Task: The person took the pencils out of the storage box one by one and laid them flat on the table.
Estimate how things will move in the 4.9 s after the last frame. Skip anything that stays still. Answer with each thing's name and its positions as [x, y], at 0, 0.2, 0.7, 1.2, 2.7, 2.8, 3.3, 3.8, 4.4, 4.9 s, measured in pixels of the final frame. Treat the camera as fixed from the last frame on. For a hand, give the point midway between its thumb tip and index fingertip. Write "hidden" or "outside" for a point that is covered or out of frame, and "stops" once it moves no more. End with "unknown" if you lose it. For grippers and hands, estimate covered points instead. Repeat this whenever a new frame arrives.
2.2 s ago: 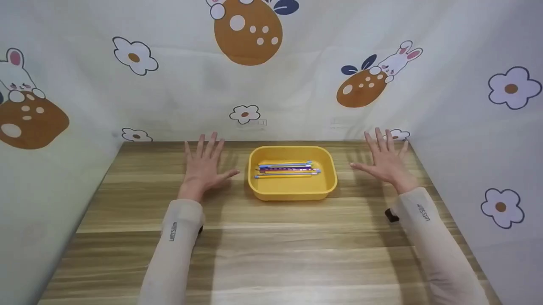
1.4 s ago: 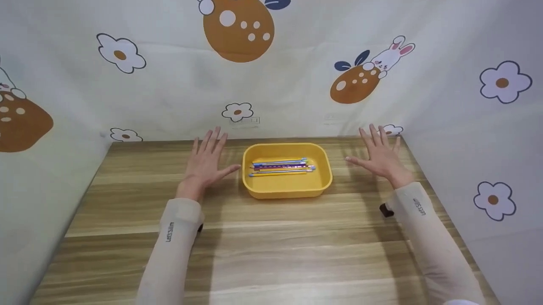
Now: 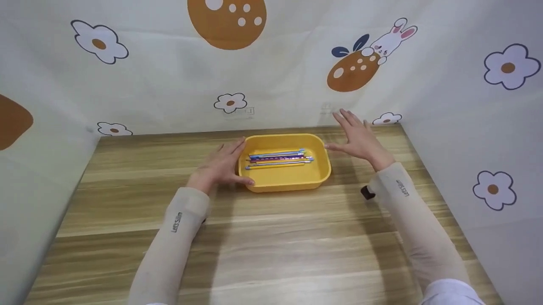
yellow pencil with blue eraser: [278, 151] [278, 151] [278, 151] [278, 151] hidden hidden hidden hidden [286, 165] [286, 160]
right hand: [325, 132] [315, 133] [292, 139] [278, 143] [271, 165] [270, 167] [276, 173] [279, 175] [278, 170] [276, 164]

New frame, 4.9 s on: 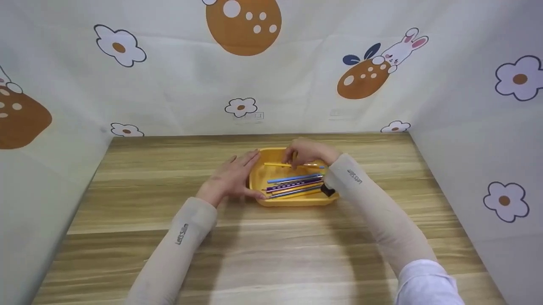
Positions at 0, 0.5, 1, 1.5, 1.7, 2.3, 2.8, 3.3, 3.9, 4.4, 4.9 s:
yellow pencil with blue eraser: [294, 165] [299, 160] [308, 156] [330, 151] [338, 151] [361, 156] [369, 158] [369, 162] [370, 168] stops
right hand: [284, 169] [291, 162] [300, 158] [321, 154] [329, 154] [352, 156] [360, 159] [361, 163] [359, 169] [362, 169] [357, 164]

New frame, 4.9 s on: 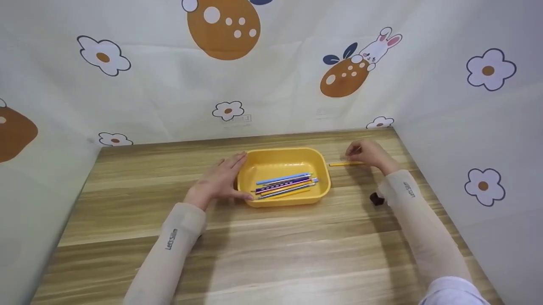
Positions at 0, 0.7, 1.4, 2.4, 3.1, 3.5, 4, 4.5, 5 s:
light blue pencil: [283, 178] [283, 178] [283, 178] [283, 178] [285, 186] [285, 189] [287, 194] [290, 197] [287, 192]
right hand: [345, 160] [326, 156] [300, 160] [276, 178] [279, 188] [279, 189] [282, 195] [288, 199] [286, 194]

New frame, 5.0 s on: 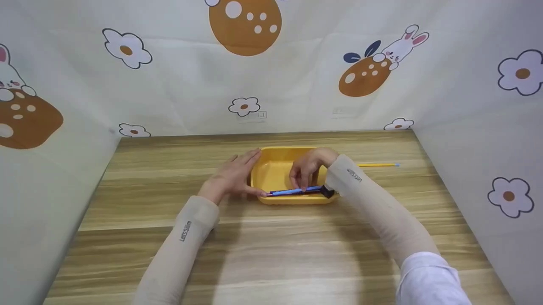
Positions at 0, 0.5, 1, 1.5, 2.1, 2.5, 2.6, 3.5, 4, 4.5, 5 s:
light blue pencil: [300, 191] [304, 174] [325, 167] [356, 166] [378, 174] stops
right hand: [298, 192] [299, 177] [321, 170] [350, 168] [372, 176] [369, 178] [369, 178] [365, 177] [353, 174] [342, 172] [326, 168]

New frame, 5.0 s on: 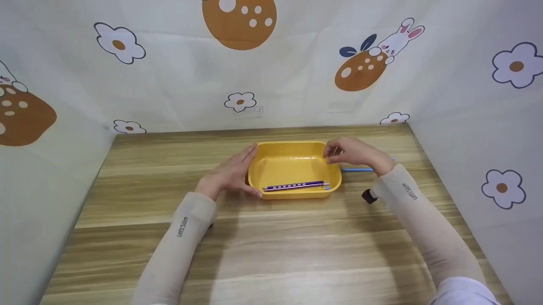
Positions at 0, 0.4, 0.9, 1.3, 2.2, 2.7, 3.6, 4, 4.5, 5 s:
yellow pencil with blue eraser: hidden hidden hidden hidden [301, 175] [302, 168] [308, 157] [318, 149] [339, 144] [368, 156]
right hand: [322, 163] [306, 179] [292, 175] [288, 187] [287, 179] [282, 171] [290, 158] [299, 149] [325, 145] [356, 157]

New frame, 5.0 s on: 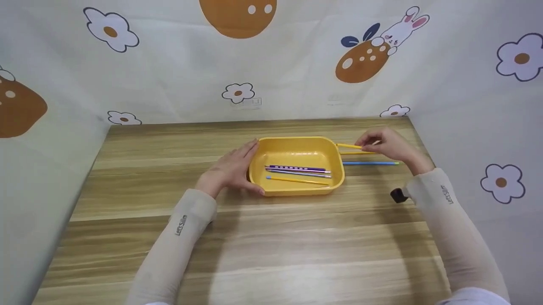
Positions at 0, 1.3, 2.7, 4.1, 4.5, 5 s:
yellow pencil with blue eraser: [368, 149] [374, 170] stops
right hand: [356, 150] [363, 173] [358, 164] [330, 152] [312, 154] [290, 161]

